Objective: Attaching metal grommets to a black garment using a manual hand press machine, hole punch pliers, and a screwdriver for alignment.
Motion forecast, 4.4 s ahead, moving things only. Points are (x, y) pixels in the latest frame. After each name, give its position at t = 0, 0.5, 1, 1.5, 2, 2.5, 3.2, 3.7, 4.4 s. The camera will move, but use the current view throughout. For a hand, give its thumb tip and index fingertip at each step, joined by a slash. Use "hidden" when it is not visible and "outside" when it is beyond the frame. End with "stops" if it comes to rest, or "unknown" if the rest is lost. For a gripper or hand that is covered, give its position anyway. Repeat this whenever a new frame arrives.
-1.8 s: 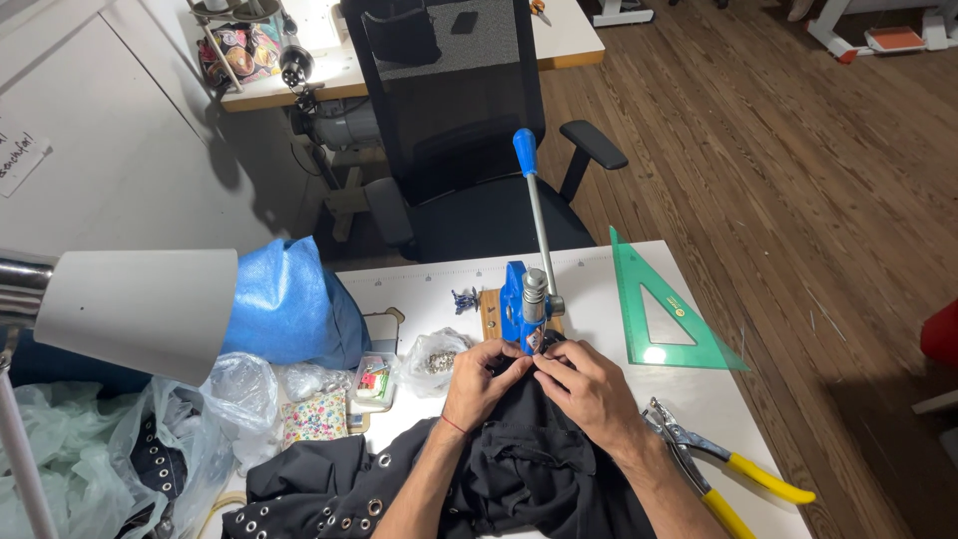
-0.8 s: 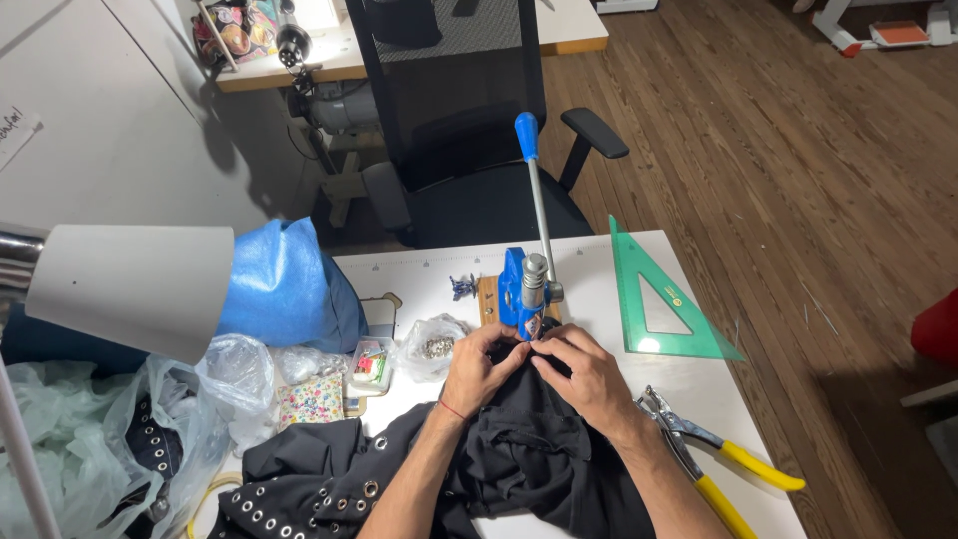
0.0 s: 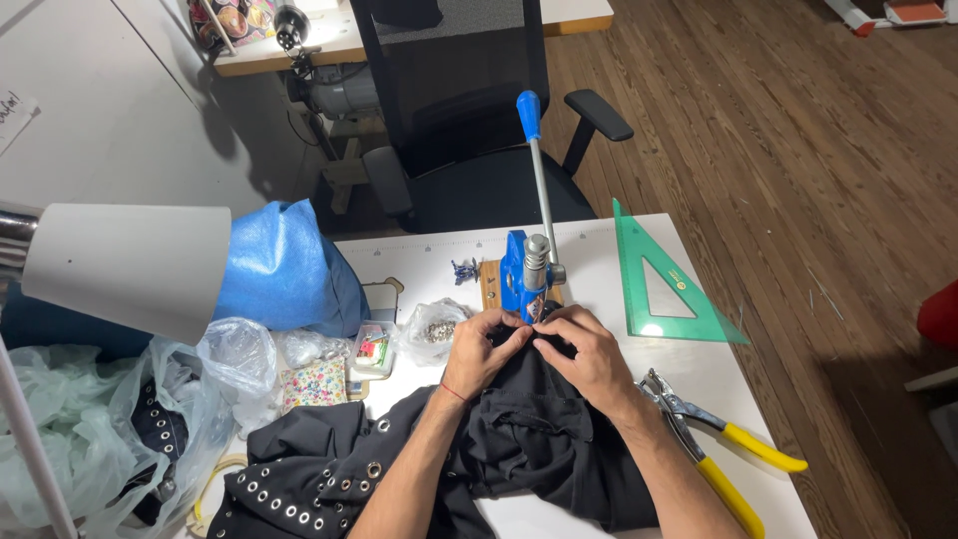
blue-handled hand press lever: (536, 157) (536, 157) (536, 157) (536, 157) (536, 157) (536, 157) (554, 135) (606, 181) (590, 253)
right hand: (538, 338)/(535, 327) (535, 337)/(537, 323) (537, 336)/(540, 321) (538, 338)/(542, 322) (537, 332)/(535, 321) (545, 327)/(542, 315) (540, 67)/(536, 70) (606, 82)/(570, 157) (637, 186)/(599, 248)

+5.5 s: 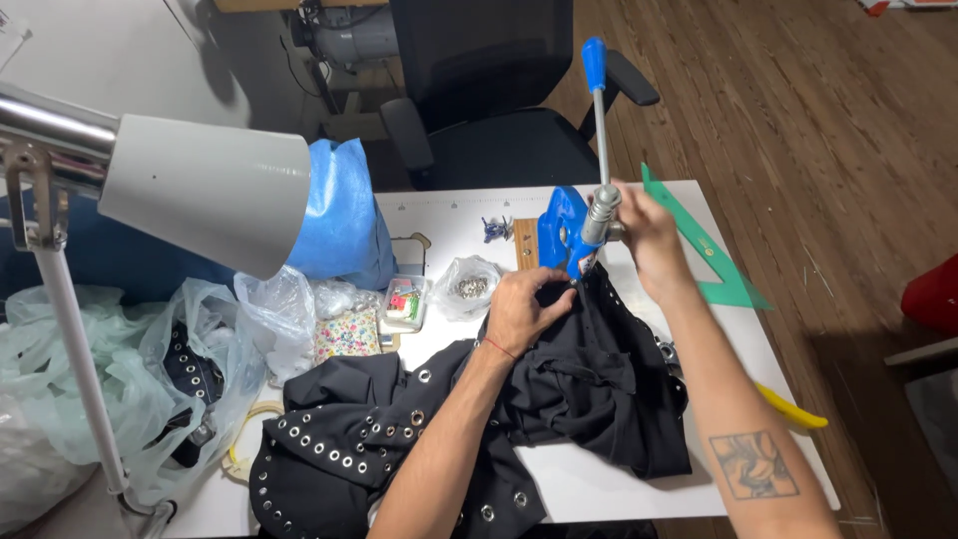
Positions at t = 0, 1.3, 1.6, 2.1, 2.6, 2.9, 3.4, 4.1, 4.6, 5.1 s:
black garment with grommets: (501, 407) (472, 436) (470, 443) (479, 441) (479, 448) (485, 457) (476, 431) (479, 419) (498, 400) (498, 397)
left hand: (574, 292)/(568, 278) (592, 395)/(585, 377) (600, 439)/(590, 443) (594, 483)/(592, 479) (590, 533)/(588, 496) outside/(603, 511) (600, 482)/(601, 479) (572, 480)/(596, 469) (588, 448)/(595, 447) (568, 449)/(577, 444)
right hand: (618, 190)/(607, 179) (608, 427)/(612, 395) (617, 458)/(630, 447) (627, 471)/(597, 459) (626, 515)/(602, 492) outside/(614, 507) (631, 487)/(611, 474) (627, 483)/(610, 468) (629, 462)/(609, 463) (623, 476)/(611, 464)

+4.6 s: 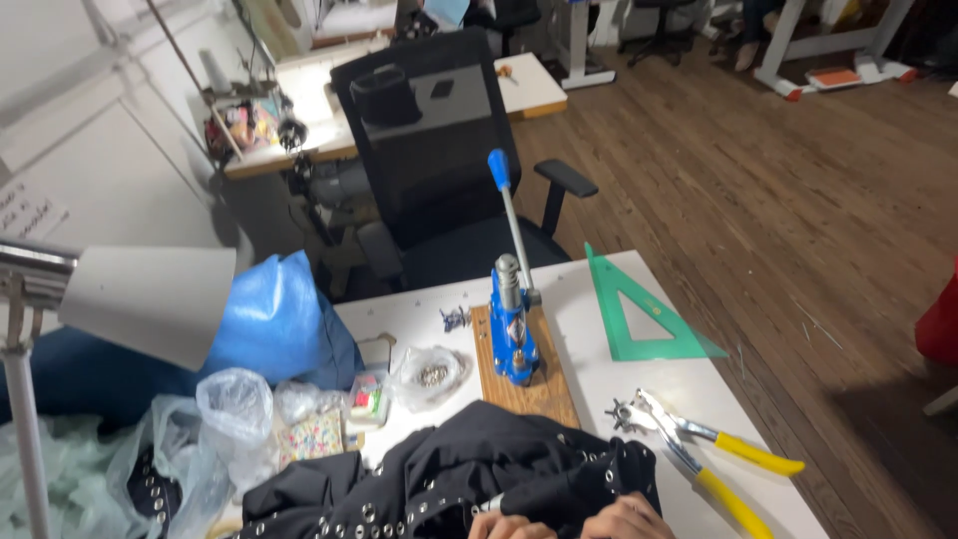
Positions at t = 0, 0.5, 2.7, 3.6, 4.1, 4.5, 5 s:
black garment with grommets: (449, 482) (458, 483) (460, 484) (431, 514) (429, 510) (413, 514) (418, 525)
yellow-handled hole punch pliers: (693, 446) (693, 446) (694, 450) (623, 302) (603, 305) (618, 307) (618, 307)
left hand: (549, 526)/(560, 526) (542, 537)/(556, 533) outside outside (536, 534)/outside (573, 507)/(567, 511) outside/(590, 526)
right hand: (584, 532)/(567, 538) outside (698, 493)/(688, 417) (608, 316)/(615, 278) (597, 312)/(610, 285) outside/(567, 460) outside

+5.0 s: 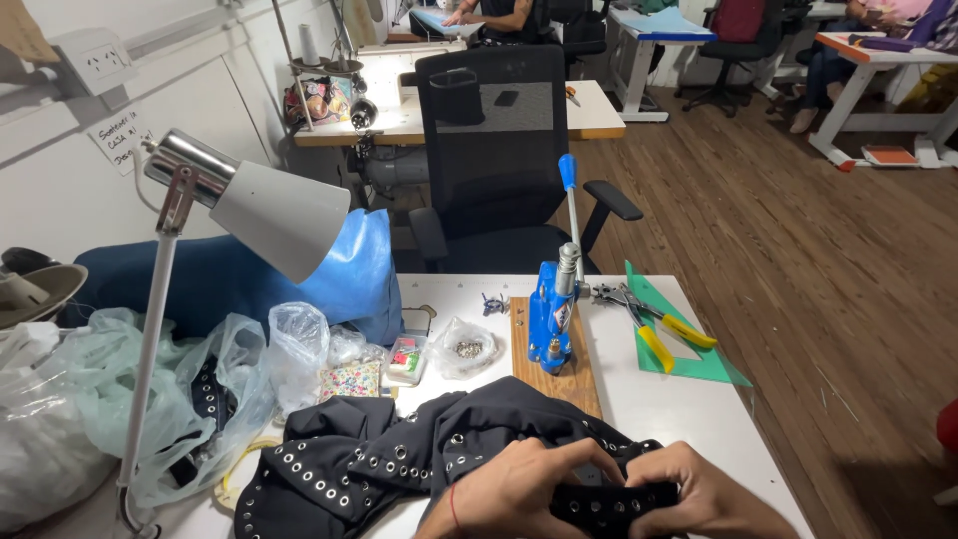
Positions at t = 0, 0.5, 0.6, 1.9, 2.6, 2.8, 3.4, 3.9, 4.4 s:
black garment with grommets: (457, 457) (460, 483) (460, 496) (446, 473) (438, 469) (444, 473) (458, 471) (455, 477) (459, 484)
left hand: outside/(615, 481) (558, 483)/(531, 462) (537, 455)/(530, 443) (584, 488)/(576, 484) (567, 472)/(564, 479) (563, 467)/(561, 475) (512, 396)/(522, 411) (557, 420)/(551, 402) (491, 533)/(527, 513)
right hand: (623, 529)/(646, 523) (636, 460)/(667, 469) (641, 449)/(664, 458) (570, 452)/(592, 456) (466, 353)/(469, 356) (470, 352)/(471, 352) (555, 367)/(555, 345) (579, 433)/(584, 420) outside

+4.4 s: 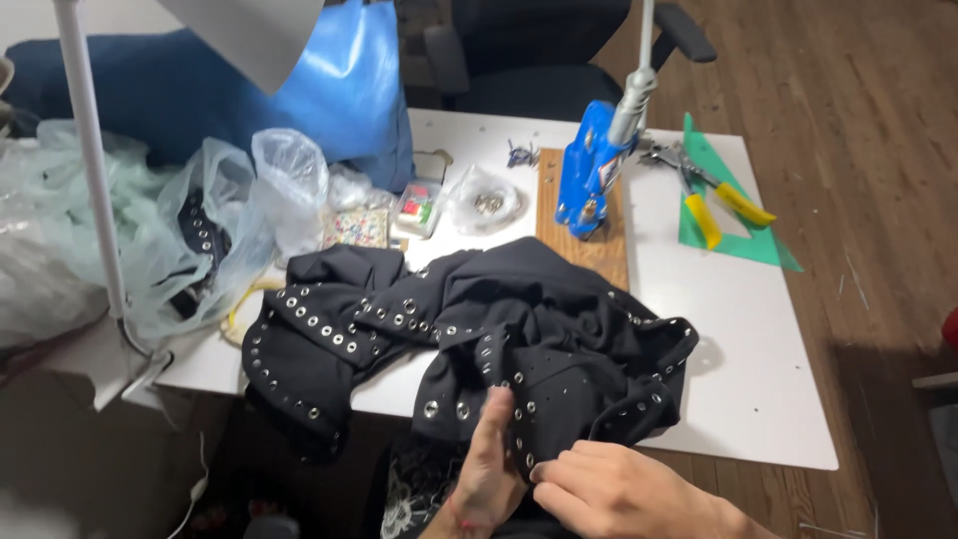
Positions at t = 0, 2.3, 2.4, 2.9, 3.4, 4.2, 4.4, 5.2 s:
black garment with grommets: (472, 344) (476, 324) (476, 320) (481, 341) (487, 327) (501, 303) (501, 305) (501, 314)
left hand: (500, 390)/(537, 374) (582, 399)/(608, 374) (647, 432)/(605, 368) (610, 352)/(637, 286) (607, 249)/(591, 246) (555, 195)/(581, 199) (556, 215)/(582, 189) (567, 215)/(574, 180)
right hand: (550, 490)/(567, 505) (601, 395)/(612, 340) (619, 388)/(624, 318) (630, 345)/(624, 281) (651, 264)/(643, 214) (603, 219)/(614, 169) (601, 216)/(615, 182) (600, 215)/(604, 191)

